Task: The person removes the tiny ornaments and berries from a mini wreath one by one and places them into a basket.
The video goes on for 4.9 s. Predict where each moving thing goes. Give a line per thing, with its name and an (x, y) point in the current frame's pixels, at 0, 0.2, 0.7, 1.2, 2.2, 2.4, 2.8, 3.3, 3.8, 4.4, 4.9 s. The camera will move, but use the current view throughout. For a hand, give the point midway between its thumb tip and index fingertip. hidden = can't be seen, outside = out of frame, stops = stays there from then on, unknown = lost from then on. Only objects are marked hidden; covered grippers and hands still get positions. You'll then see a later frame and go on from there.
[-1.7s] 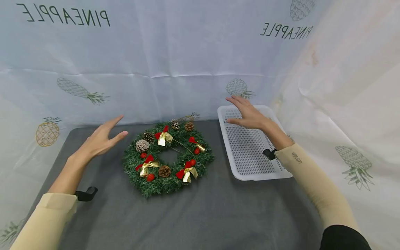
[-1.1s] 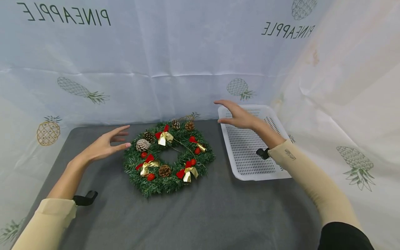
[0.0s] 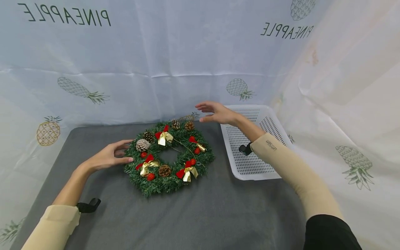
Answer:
small golden-brown pine cone: (189, 126) (189, 126) (189, 126) (189, 126) (188, 125) (188, 125) (189, 121) (195, 119) (205, 116) (222, 115) (233, 117)
right hand: (197, 113) (195, 114) (188, 119) (188, 124) (187, 125) (187, 125) (189, 121) (195, 119) (206, 116) (224, 115) (234, 117)

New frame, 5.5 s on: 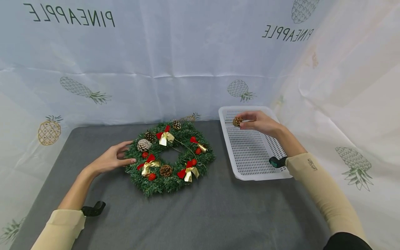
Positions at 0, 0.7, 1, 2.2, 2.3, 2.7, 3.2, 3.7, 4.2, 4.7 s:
small golden-brown pine cone: (238, 122) (237, 129) (236, 131) (233, 142) stops
right hand: (239, 122) (238, 129) (237, 131) (236, 134) (236, 134) (235, 128) (234, 123) (222, 124) (206, 127) (190, 137)

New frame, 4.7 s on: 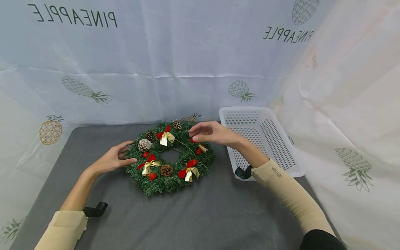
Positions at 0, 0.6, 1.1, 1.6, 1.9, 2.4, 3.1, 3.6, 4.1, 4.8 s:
round brown pine cone: (166, 171) (166, 171) (166, 171) (166, 171) (166, 170) (167, 168) (173, 161) (185, 151) (202, 141) (220, 136)
right hand: (191, 137) (179, 151) (169, 161) (164, 169) (163, 172) (163, 171) (170, 164) (182, 153) (199, 143) (220, 138)

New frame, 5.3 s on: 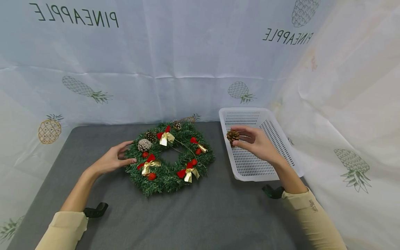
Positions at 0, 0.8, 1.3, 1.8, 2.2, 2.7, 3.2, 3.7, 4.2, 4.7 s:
round brown pine cone: (233, 136) (242, 140) (242, 146) (241, 150) (241, 152) (237, 152) (237, 153) (237, 155) (238, 160) (238, 160)
right hand: (233, 137) (243, 141) (243, 147) (241, 152) (241, 153) (238, 154) (236, 155) (237, 156) (235, 153) (233, 143)

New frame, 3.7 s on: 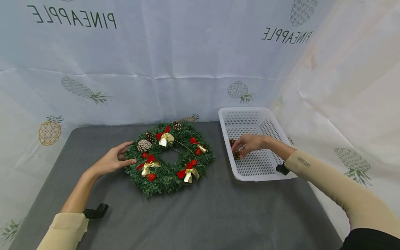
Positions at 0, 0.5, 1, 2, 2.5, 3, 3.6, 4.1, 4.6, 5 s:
right hand: (237, 156) (235, 153) (233, 143) (214, 122) (200, 120) (189, 119) (178, 121) (174, 125) stops

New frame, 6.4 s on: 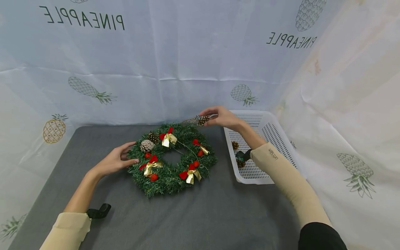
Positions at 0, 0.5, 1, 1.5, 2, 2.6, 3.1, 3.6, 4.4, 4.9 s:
small white-tipped dark pine cone: (202, 120) (222, 115) (234, 116) (236, 121) (235, 128) (233, 134) stops
right hand: (202, 120) (221, 114) (235, 116) (238, 122) (236, 128) (234, 134) (233, 132) (233, 124) (223, 114) (207, 113)

